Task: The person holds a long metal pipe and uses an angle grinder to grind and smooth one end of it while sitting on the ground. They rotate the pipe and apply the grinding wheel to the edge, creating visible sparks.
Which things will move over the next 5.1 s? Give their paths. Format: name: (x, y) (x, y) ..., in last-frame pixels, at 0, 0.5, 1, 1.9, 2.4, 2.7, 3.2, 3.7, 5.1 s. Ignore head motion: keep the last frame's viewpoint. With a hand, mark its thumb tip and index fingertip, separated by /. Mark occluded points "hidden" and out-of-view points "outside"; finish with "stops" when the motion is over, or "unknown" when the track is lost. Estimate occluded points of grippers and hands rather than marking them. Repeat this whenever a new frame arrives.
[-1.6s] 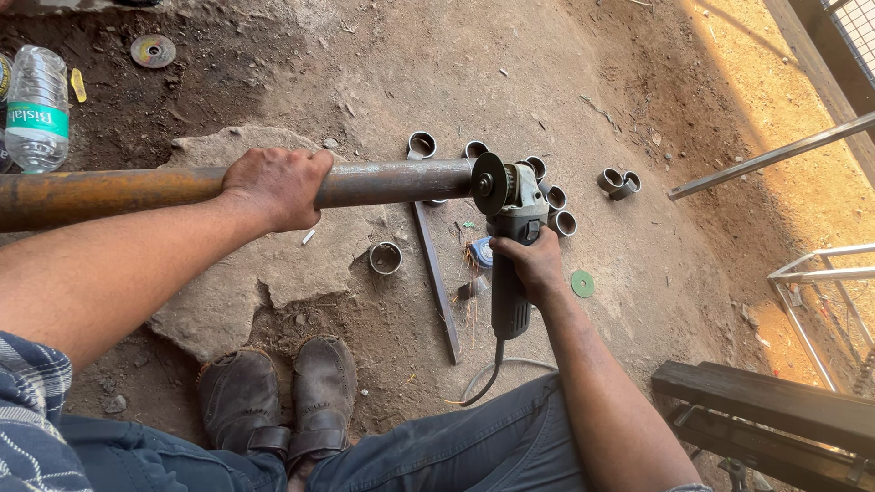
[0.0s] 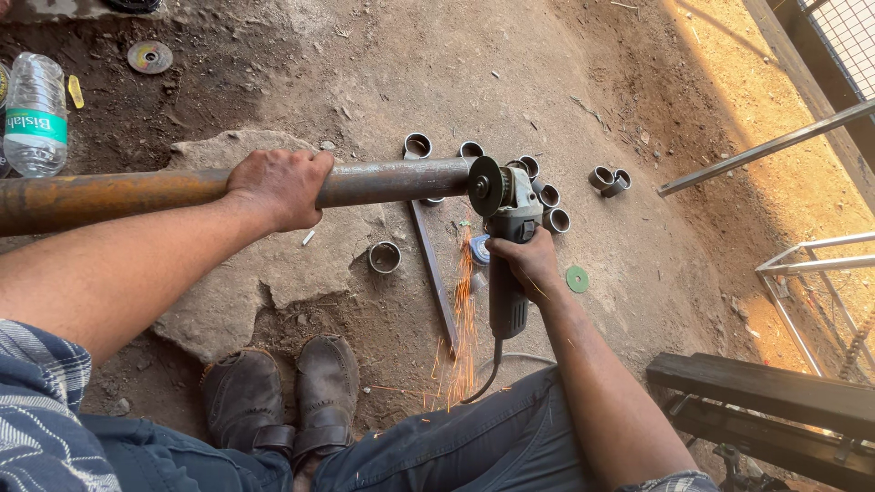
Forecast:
corded angle grinder: (510, 245) (511, 246) (511, 246) (513, 247) (522, 231) (513, 241) stops
right hand: (491, 244)/(501, 236) (491, 245)/(504, 237) (492, 245)/(499, 238) (493, 246)/(499, 238) (508, 234)/(511, 220) (495, 241)/(501, 234) (492, 238)/(498, 230) (491, 240)/(499, 232) (491, 244)/(499, 237)

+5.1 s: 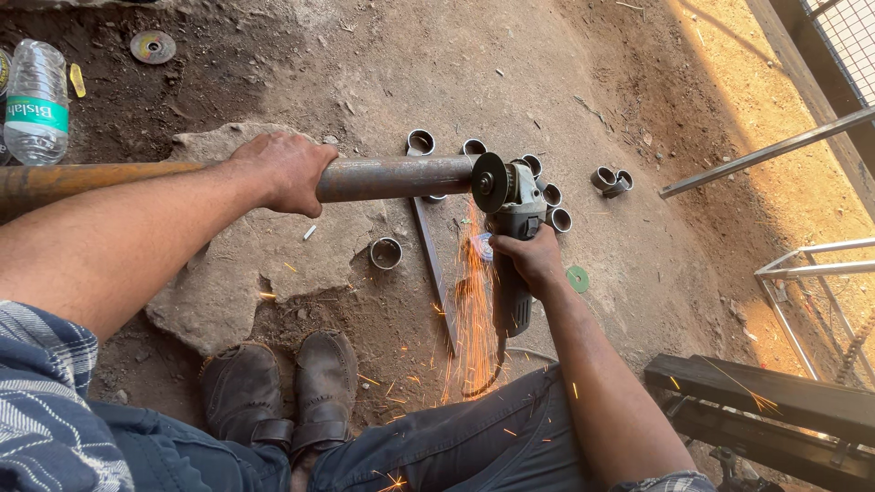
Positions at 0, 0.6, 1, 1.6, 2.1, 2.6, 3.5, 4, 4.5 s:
corded angle grinder: (513, 242) (514, 243) (521, 235) (518, 236) (517, 237) (516, 237) (515, 239) (522, 233) (530, 227)
left hand: (307, 212)/(319, 173) (309, 211)/(323, 173) (310, 219)/(327, 177) (311, 189)/(317, 171) (311, 194)/(317, 171) (317, 206)/(324, 172) (318, 204)/(325, 170) (316, 207)/(321, 176) (314, 198)/(323, 171)
right hand: (494, 242)/(502, 235) (495, 244)/(505, 236) (502, 235)/(512, 227) (498, 236)/(507, 231) (497, 237)/(508, 231) (497, 238)/(508, 232) (496, 239)/(507, 232) (504, 235)/(508, 226) (510, 229)/(522, 218)

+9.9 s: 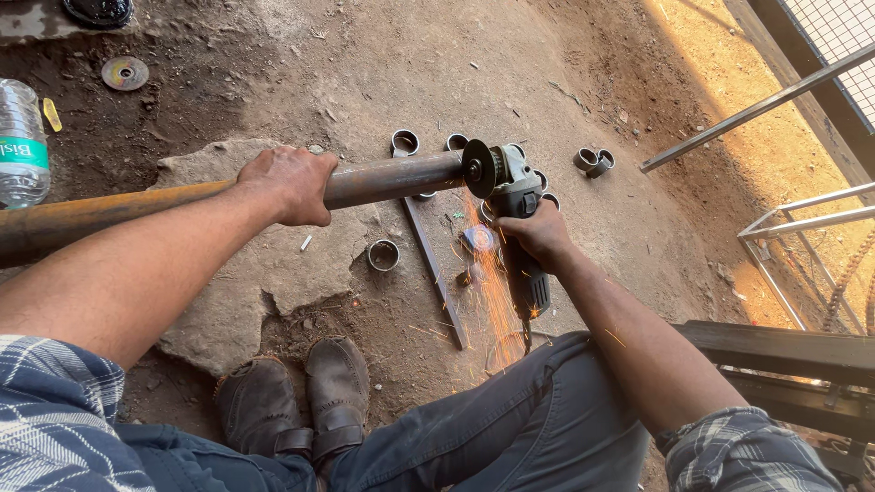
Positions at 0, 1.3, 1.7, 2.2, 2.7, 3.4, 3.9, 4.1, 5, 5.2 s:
left hand: (321, 219)/(324, 181) (318, 217)/(320, 181) (310, 197)/(327, 174) (314, 209)/(330, 181) (316, 211)/(333, 179) (316, 211)/(330, 179) (318, 214)/(330, 179) (318, 212)/(330, 179) (316, 213)/(328, 181) (322, 226)/(336, 184)
right hand: (497, 226)/(503, 220) (500, 224)/(508, 213) (501, 219)/(515, 210) (499, 218)/(514, 209) (495, 223)/(506, 213) (497, 227)/(504, 218) (497, 229)/(504, 221) (497, 229)/(504, 221) (505, 220)/(513, 213) (510, 217)/(520, 211)

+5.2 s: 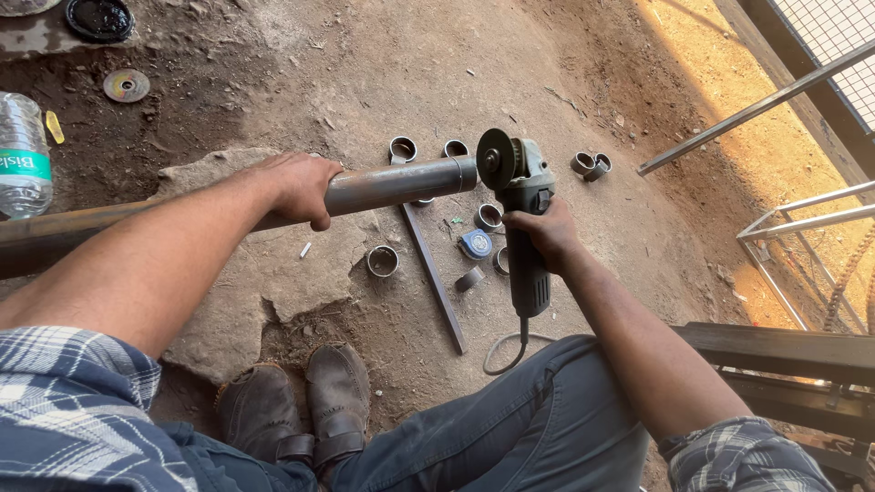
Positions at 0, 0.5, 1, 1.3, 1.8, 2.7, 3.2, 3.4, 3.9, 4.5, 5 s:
left hand: (321, 231)/(334, 190) (317, 212)/(327, 184) (319, 213)/(329, 185) (316, 211)/(330, 185) (318, 213)/(329, 184) (321, 216)/(329, 184) (322, 229)/(332, 194) (321, 213)/(327, 187) (327, 186)/(337, 162) (326, 188)/(339, 162) (322, 208)/(333, 177)
right hand: (506, 220)/(517, 213) (497, 222)/(507, 214) (494, 225)/(508, 216) (493, 227)/(502, 216) (495, 230)/(502, 224) (495, 232)/(505, 226) (497, 225)/(510, 217) (498, 220)/(513, 213) (498, 220)/(514, 213) (494, 225)/(501, 214) (494, 226)/(504, 217)

